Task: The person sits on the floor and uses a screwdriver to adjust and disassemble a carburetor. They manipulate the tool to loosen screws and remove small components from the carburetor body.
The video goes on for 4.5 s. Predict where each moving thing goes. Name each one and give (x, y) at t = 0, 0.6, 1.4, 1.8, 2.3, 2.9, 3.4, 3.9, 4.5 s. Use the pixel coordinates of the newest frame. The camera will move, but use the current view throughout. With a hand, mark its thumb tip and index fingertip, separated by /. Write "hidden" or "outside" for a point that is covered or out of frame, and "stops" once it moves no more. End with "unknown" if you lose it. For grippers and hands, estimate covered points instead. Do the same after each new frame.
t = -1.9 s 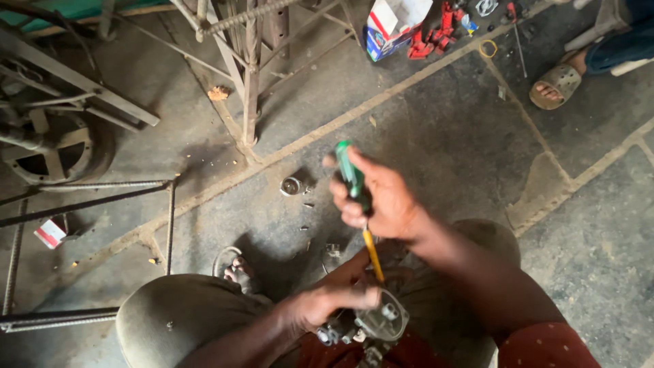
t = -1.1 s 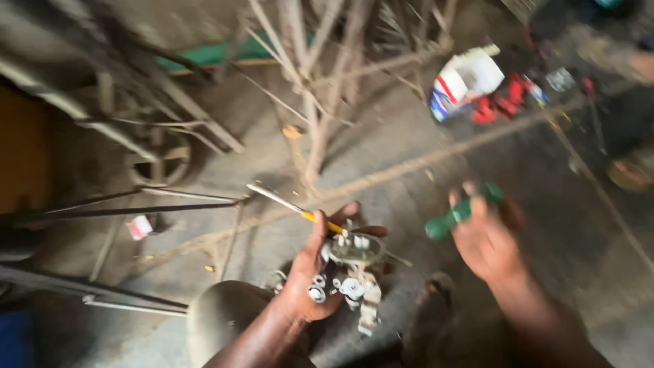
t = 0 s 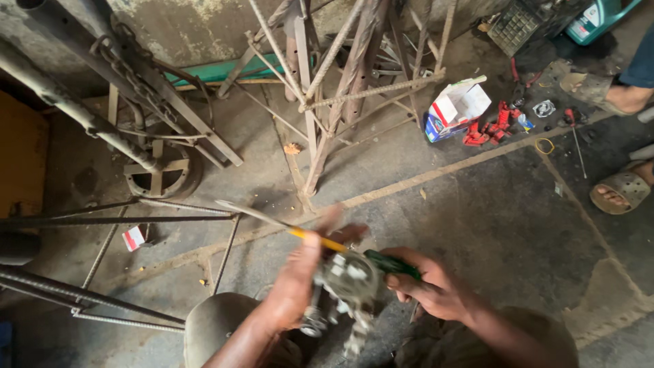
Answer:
green screwdriver handle: (392, 265) (407, 253) (415, 264) (415, 263) (500, 214) (595, 165) (651, 256) (631, 263) (613, 244)
yellow-sleeved screwdriver shaft: (305, 235) (329, 226) (345, 258) (351, 254) (426, 195) (474, 227) (472, 256) (454, 262) (455, 257)
metal carburetor body: (343, 284) (308, 252) (325, 289) (337, 289) (330, 247) (339, 247) (375, 285) (371, 281) (366, 276)
small metal lever bracket: (358, 333) (332, 282) hidden hidden (364, 249) (368, 244) (404, 288) (400, 281) (398, 281)
left hand: (311, 236)/(340, 209) (274, 212)/(303, 198) (313, 265)/(326, 255) (321, 254)/(336, 247) (309, 224)/(322, 217) (324, 233)/(330, 224) (364, 265)/(367, 253) (357, 264)/(360, 252) (356, 264)/(359, 248)
right hand: (393, 280)/(378, 261) (405, 271)/(396, 250) (422, 272)/(404, 257) (424, 275)/(408, 254) (509, 226)/(501, 206) (643, 178)/(600, 155) outside/(605, 267) outside/(584, 277) outside/(572, 259)

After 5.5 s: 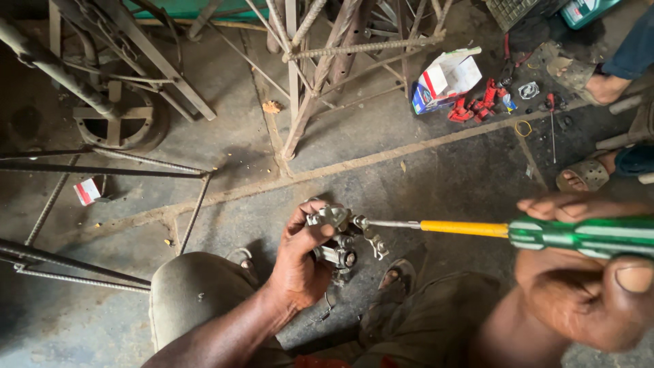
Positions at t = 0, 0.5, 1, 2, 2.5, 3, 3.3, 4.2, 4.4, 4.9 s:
green screwdriver handle: (582, 235) (557, 282) (564, 331) (599, 246) (533, 282) (592, 241) (591, 239) (586, 229) (587, 211) (580, 172)
yellow-sleeved screwdriver shaft: (441, 226) (462, 254) (470, 286) (446, 230) (452, 256) (445, 222) (453, 259) (435, 221) (439, 211) (428, 199)
metal carburetor body: (337, 237) (334, 241) (342, 252) (342, 240) (344, 246) (344, 229) (349, 247) (344, 242) (342, 236) (339, 232)
small metal lever bracket: (375, 241) (382, 251) (390, 268) (381, 240) (384, 251) (385, 234) (389, 254) (382, 241) (378, 236) (375, 231)
left hand: (328, 230)/(324, 207) (346, 250)/(335, 214) (354, 266)/(348, 229) (346, 231)/(346, 211) (346, 234)/(353, 214) (347, 224)/(349, 204) (350, 236)/(354, 216) (336, 225)/(347, 208) (330, 220)/(342, 205) (327, 215)/(339, 202)
right hand: (637, 290)/(589, 236) (638, 346)/(595, 296) outside/(618, 347) (645, 342)/(609, 326) (634, 338)/(610, 328) (602, 312)/(590, 310) (644, 361)/(637, 354) (460, 232)/(504, 198) (406, 221)/(425, 197) (411, 214)/(423, 158)

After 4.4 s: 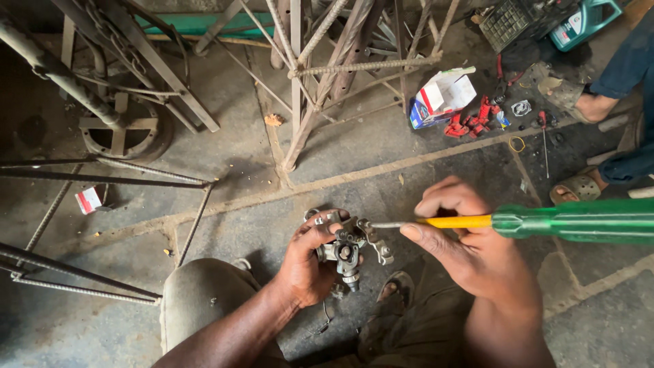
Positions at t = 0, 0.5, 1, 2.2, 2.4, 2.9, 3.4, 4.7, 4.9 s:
green screwdriver handle: (577, 222) (570, 186) (564, 145) (548, 175) (601, 193) (381, 197) (347, 209) (351, 222) (357, 214)
yellow-sleeved screwdriver shaft: (439, 222) (429, 210) (425, 198) (422, 211) (451, 221) (415, 220) (391, 219) (395, 224) (397, 221)
right hand: (408, 231)/(427, 208) (413, 224)/(424, 171) (424, 212)/(447, 158) (418, 220)/(426, 193) (447, 226)/(458, 212) (373, 222)/(377, 220) (368, 227)/(373, 226) (374, 233)/(369, 220) (370, 233)/(368, 220)

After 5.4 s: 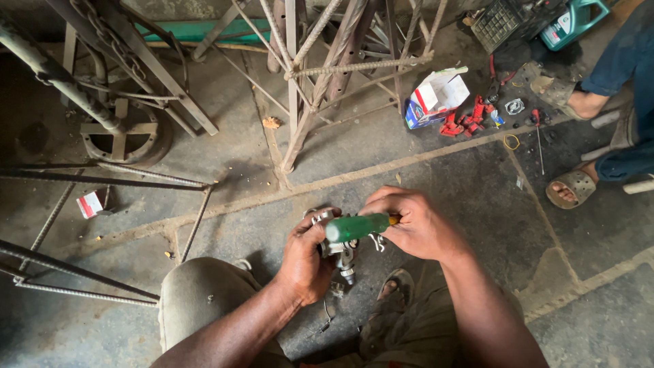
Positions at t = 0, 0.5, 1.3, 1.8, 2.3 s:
green screwdriver handle: (356, 226) (417, 132) (362, 175) (406, 164) (397, 157)
yellow-sleeved screwdriver shaft: (393, 220) (408, 206) (372, 249) (393, 245) (391, 228)
metal carburetor body: (339, 248) (335, 233) (312, 220) (287, 204) (297, 219)
small metal lever bracket: (377, 240) (368, 226) (342, 223) (370, 208) (369, 196)
left hand: (330, 225)/(337, 211) (323, 218)/(329, 203) (298, 205)/(308, 190) (266, 187)/(286, 174) (270, 199)/(295, 180)
right hand: (374, 225)/(363, 214) (395, 191)/(388, 189) (352, 229)/(352, 231) (383, 211)/(372, 218) (384, 200)/(367, 204)

